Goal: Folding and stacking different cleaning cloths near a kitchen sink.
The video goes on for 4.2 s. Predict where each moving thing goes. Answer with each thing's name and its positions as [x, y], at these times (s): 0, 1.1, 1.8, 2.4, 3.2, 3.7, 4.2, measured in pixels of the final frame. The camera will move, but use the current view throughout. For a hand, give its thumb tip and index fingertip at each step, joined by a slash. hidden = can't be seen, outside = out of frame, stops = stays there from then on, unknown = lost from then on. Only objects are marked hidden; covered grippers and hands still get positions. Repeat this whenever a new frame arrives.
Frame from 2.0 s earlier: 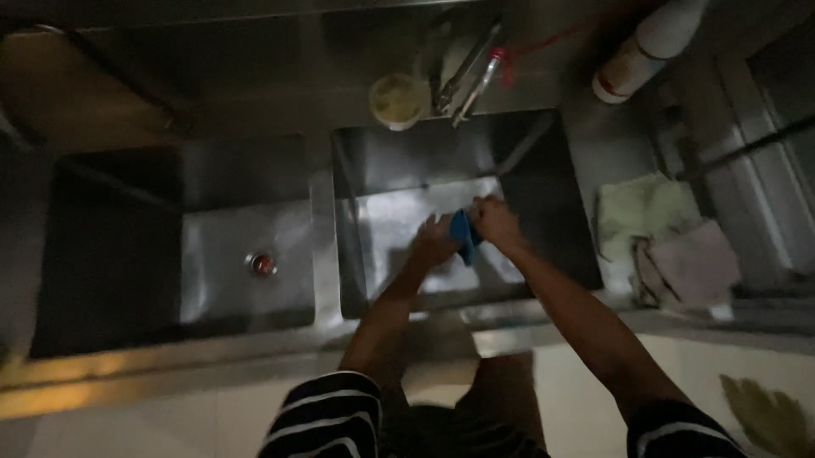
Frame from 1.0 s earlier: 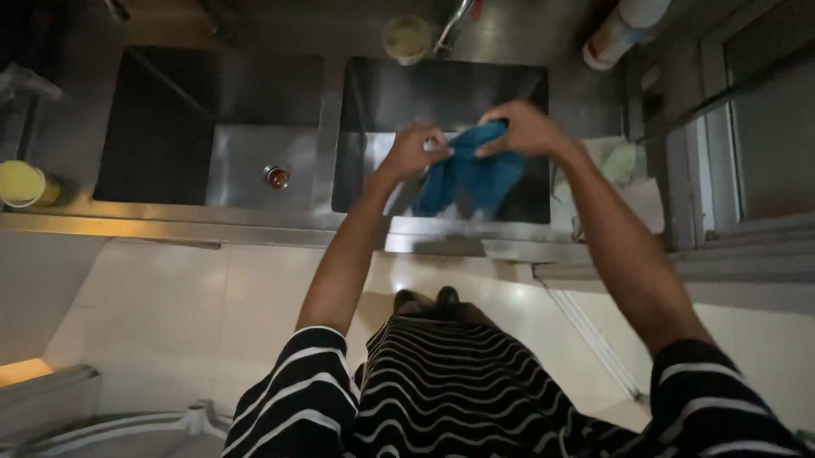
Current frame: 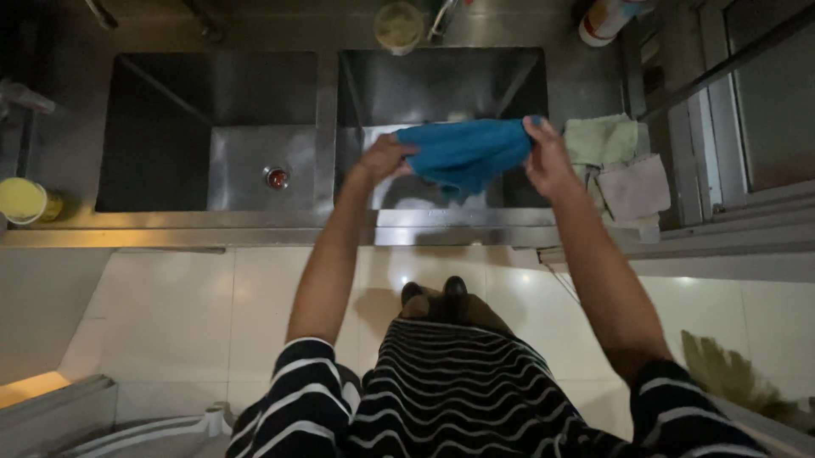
blue cleaning cloth: [466, 154] [467, 158] [465, 159] [471, 143] [471, 156] [485, 174] [459, 219]
left hand: [416, 147]/[417, 140] [405, 143]/[405, 91] [399, 138]/[401, 110] [407, 137]/[400, 116] [407, 155]/[403, 130] [414, 166]/[416, 158] [408, 225]/[407, 220]
right hand: [528, 119]/[528, 121] [539, 131]/[537, 118] [529, 139]/[532, 122] [538, 140]/[539, 132] [536, 162]/[542, 149] [561, 171]/[569, 168] [524, 226]/[526, 222]

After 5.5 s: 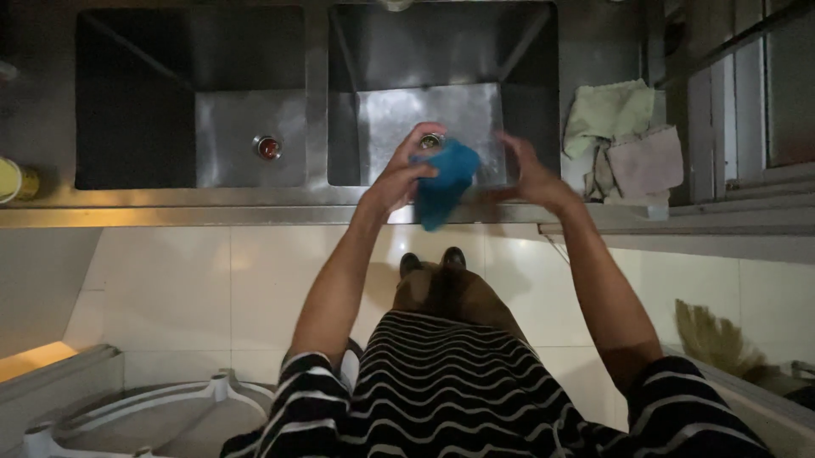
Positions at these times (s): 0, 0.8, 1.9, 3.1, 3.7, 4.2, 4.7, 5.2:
blue cleaning cloth: [446, 179] [456, 177] [449, 161] [456, 153] [595, 171] stops
pale pink cleaning cloth: [646, 163] [646, 163] [646, 163] [646, 163] [696, 138] [680, 152] [710, 133] [685, 148]
left hand: [431, 173]/[435, 127] [441, 162]/[462, 113] [426, 180]/[415, 161] [486, 152]/[491, 139] [644, 165]/[644, 163] [645, 157]/[643, 164] [653, 147]/[643, 137] [644, 153]/[640, 149]
right hand: [494, 202]/[498, 135] [463, 170]/[463, 154] [459, 179]/[475, 148] [531, 169]/[533, 162] [708, 150]/[731, 141] [715, 148]/[728, 147] [744, 149]/[753, 137] [714, 161]/[716, 158]

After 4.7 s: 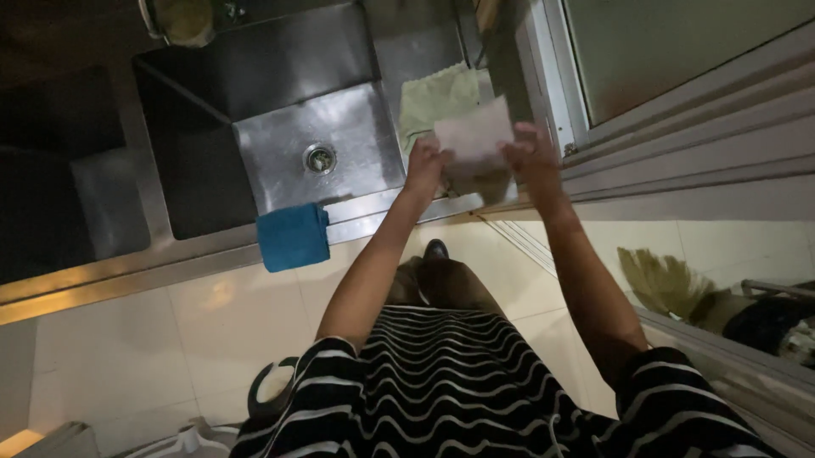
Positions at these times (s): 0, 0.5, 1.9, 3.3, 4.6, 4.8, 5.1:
pale pink cleaning cloth: [474, 136] [460, 155] [453, 117] [402, 140] [392, 134] [389, 121] [402, 110]
left hand: [448, 155]/[435, 149] [436, 166]/[429, 164] [379, 128]/[380, 121] [372, 192]/[378, 183] [321, 139]/[316, 128] [311, 130]/[305, 132] [322, 99]/[311, 92]
right hand: [501, 146]/[513, 129] [492, 159]/[493, 155] [515, 90]/[482, 93] [447, 129]/[450, 119] [445, 104]/[439, 55] [449, 97]/[446, 71] [476, 65]/[479, 60]

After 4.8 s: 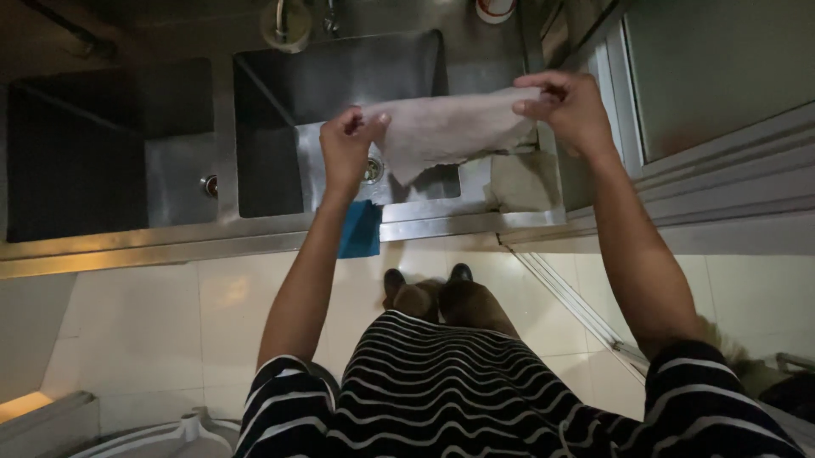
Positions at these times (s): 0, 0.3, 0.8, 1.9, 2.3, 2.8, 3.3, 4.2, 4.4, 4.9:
pale pink cleaning cloth: [452, 130] [467, 121] [513, 166] [505, 188] [506, 187] [537, 136] [536, 116] [537, 114] [530, 143] [539, 119]
left hand: [386, 120]/[379, 122] [404, 93]/[395, 86] [453, 202]/[443, 198] [462, 199]/[455, 197] [454, 204]/[451, 207] [464, 105]/[460, 102] [466, 105]/[466, 54] [471, 111]/[474, 96] [472, 122]/[468, 113] [463, 110]/[466, 104]
right hand: [518, 111]/[519, 88] [548, 86]/[552, 83] [577, 209]/[575, 203] [531, 237]/[536, 236] [540, 229]/[549, 230] [644, 132]/[639, 135] [612, 125]/[636, 84] [626, 101]/[625, 89] [617, 114]/[623, 88] [607, 134]/[620, 108]

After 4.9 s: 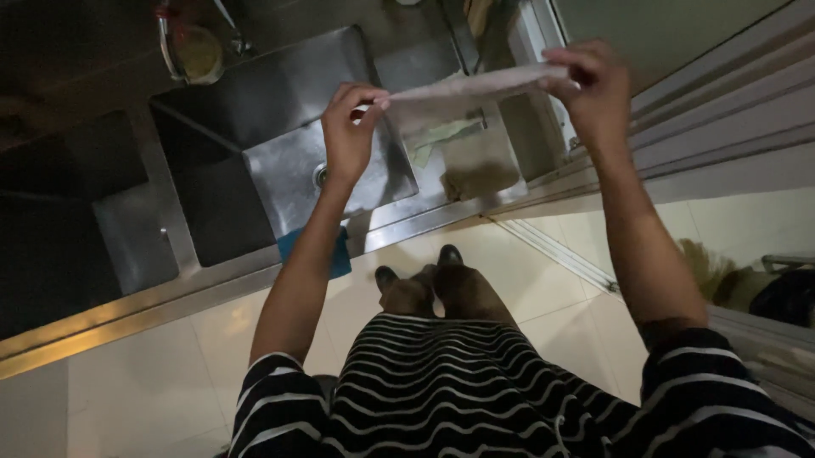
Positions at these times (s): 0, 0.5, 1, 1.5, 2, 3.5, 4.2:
pale pink cleaning cloth: [465, 94] [464, 172] [452, 165] [435, 170] [400, 200] [189, 285] [144, 316]
left hand: [384, 104]/[386, 97] [397, 227]/[406, 218] [415, 182]/[397, 171] [436, 180]/[445, 186] [404, 207]/[369, 173] [174, 297]/[157, 281] [140, 323]/[126, 310]
right hand: [539, 91]/[545, 61] [518, 208]/[516, 200] [489, 140]/[487, 121] [459, 162]/[462, 145] [425, 201]/[408, 151] [200, 261]/[192, 247] [258, 232]/[270, 204]

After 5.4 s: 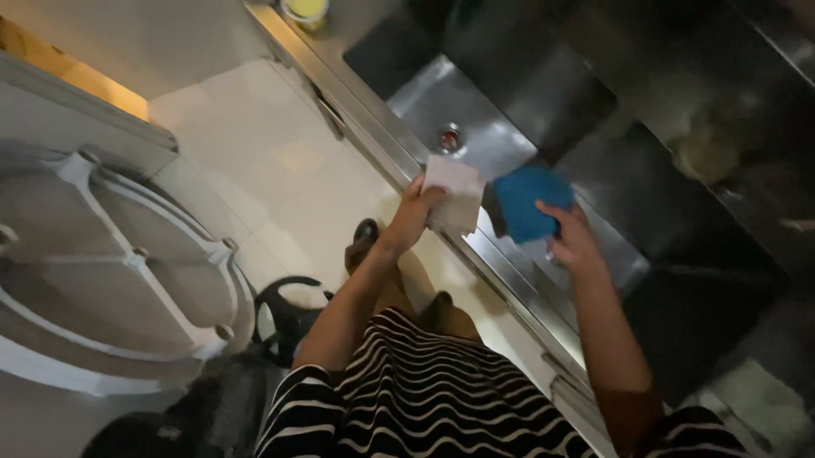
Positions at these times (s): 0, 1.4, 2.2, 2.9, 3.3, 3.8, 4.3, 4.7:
blue cleaning cloth: [530, 202] [511, 181] [616, 187] [691, 324] stops
pale pink cleaning cloth: [453, 195] [448, 168] [484, 200] [516, 319] [513, 387] [529, 386] [550, 343] [588, 302]
left hand: [443, 190]/[448, 175] [436, 160]/[439, 139] [475, 200]/[486, 172] [505, 304]/[508, 283] [495, 371]/[503, 353] [515, 359]/[515, 349] [543, 327]/[553, 308] [608, 344]/[618, 327]
right hand: [541, 206]/[545, 189] [515, 175]/[501, 165] [608, 189]/[595, 175] [531, 335]/[540, 318] [520, 397]/[537, 389] [532, 397]/[544, 388] [548, 358]/[562, 357] [617, 372]/[634, 371]

